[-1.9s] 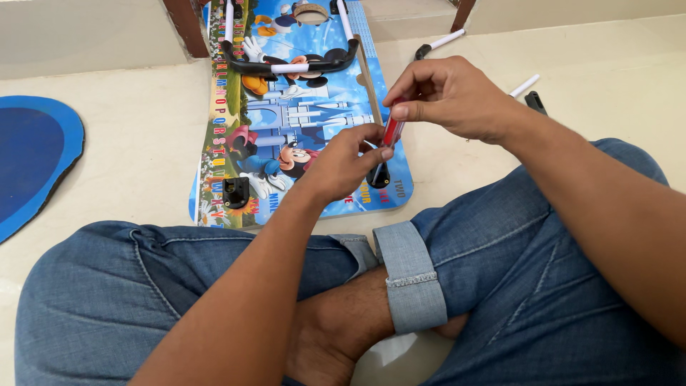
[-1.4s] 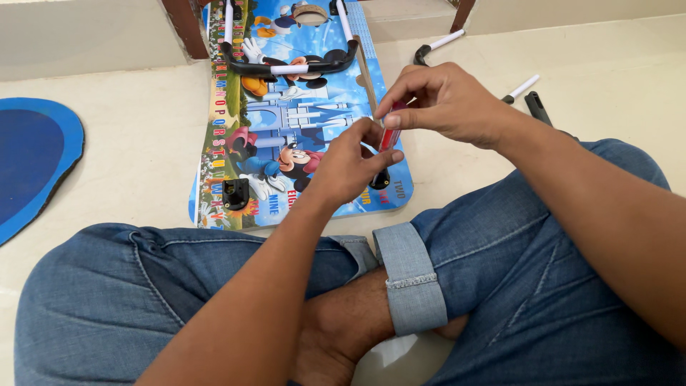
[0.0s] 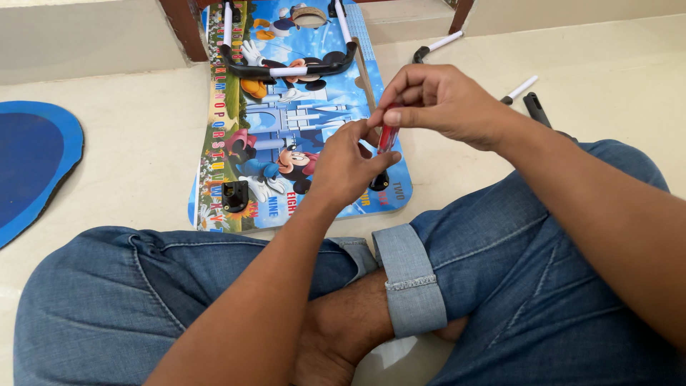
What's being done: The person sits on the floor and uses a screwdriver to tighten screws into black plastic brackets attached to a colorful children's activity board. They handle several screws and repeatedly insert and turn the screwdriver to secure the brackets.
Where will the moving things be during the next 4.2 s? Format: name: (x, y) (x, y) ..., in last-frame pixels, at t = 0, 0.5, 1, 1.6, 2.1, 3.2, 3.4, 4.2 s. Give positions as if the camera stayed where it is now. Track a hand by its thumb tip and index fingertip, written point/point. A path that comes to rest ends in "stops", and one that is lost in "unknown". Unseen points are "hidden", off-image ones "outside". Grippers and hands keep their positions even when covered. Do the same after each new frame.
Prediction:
left hand: (398, 159)/(378, 141) (388, 158)/(383, 148) (393, 157)/(373, 147) (404, 162)/(375, 152) (396, 157)/(388, 143) (399, 157)/(375, 147) (395, 162)/(396, 146) (397, 146)/(403, 133)
right hand: (391, 118)/(384, 108) (396, 115)/(383, 104) (388, 119)/(380, 105) (384, 124)/(374, 115) (406, 112)/(384, 102) (394, 121)/(384, 112) (401, 122)/(378, 109) (404, 110)/(387, 97)

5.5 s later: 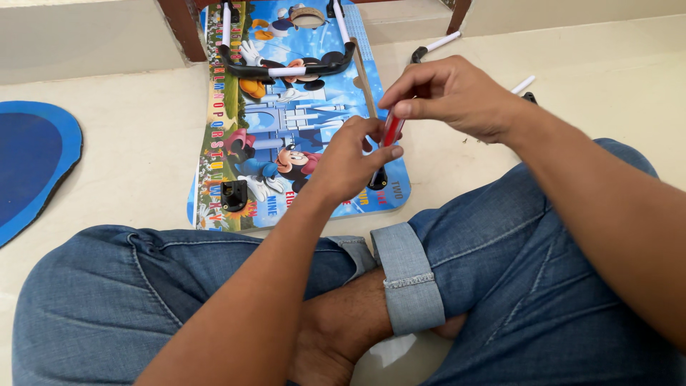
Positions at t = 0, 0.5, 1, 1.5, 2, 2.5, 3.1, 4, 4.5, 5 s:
left hand: (400, 154)/(388, 138) (399, 156)/(377, 146) (398, 155)/(389, 139) (401, 152)/(395, 143) (406, 151)/(380, 142) (382, 163)/(383, 151) (388, 165)/(368, 163) (372, 189)/(363, 183) stops
right hand: (400, 112)/(386, 103) (399, 106)/(390, 104) (404, 97)/(387, 102) (401, 113)/(382, 101) (393, 116)/(389, 109) (403, 95)/(385, 92) (388, 123)/(374, 108) (392, 110)/(378, 90) (389, 100)/(380, 90) (386, 114)/(369, 90)

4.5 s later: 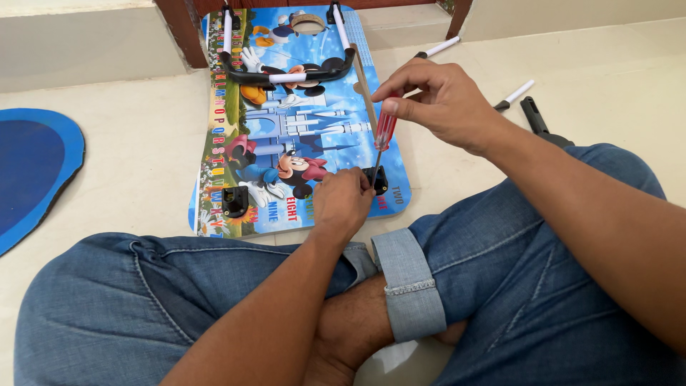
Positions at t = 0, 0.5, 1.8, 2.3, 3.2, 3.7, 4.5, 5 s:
red-handled screwdriver: (383, 139) (376, 138) (308, 103) (289, 125) (267, 143) (277, 131) (419, 138) (417, 135)
colorful Mickey Mouse activity board: (296, 116) (296, 116) (296, 116) (296, 116) (296, 116) (296, 116) (296, 116) (315, 118)
small metal screw: hidden (370, 187) (376, 136) (364, 133) hidden hidden hidden hidden
left hand: (372, 192)/(363, 189) (372, 189)/(363, 185) (367, 131)/(368, 128) (356, 131)/(346, 124) (329, 140)/(318, 134) (342, 145)/(333, 136) (215, 125)/(195, 118) (195, 140)/(199, 161)
right hand: (388, 107)/(379, 97) (385, 120)/(368, 97) (393, 115)/(384, 128) (370, 125)/(371, 141) (463, 147)/(465, 149) (419, 120)/(428, 124) (406, 115)/(405, 125) (398, 116)/(394, 134)

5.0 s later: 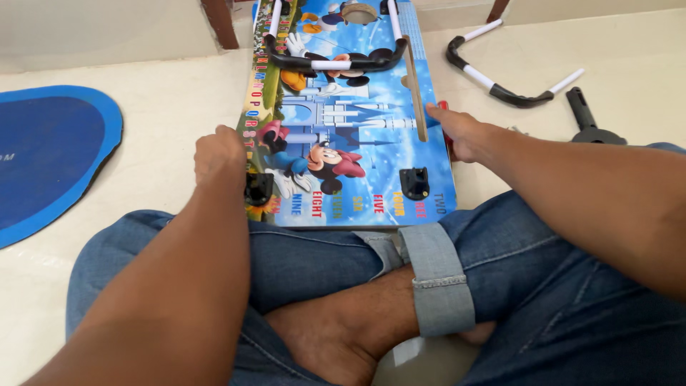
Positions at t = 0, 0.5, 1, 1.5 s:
red-handled screwdriver: (446, 127) (461, 89) (482, 99) (466, 141)
colorful Mickey Mouse activity board: (341, 108) (344, 100) (374, 94) (384, 98)
left hand: (221, 129)/(225, 150) (229, 116)/(242, 137) (239, 157)/(253, 160) (285, 130)/(300, 151)
right hand: (426, 106)/(421, 125) (430, 93)/(425, 102) (455, 99)/(457, 104) (455, 119)/(461, 132)

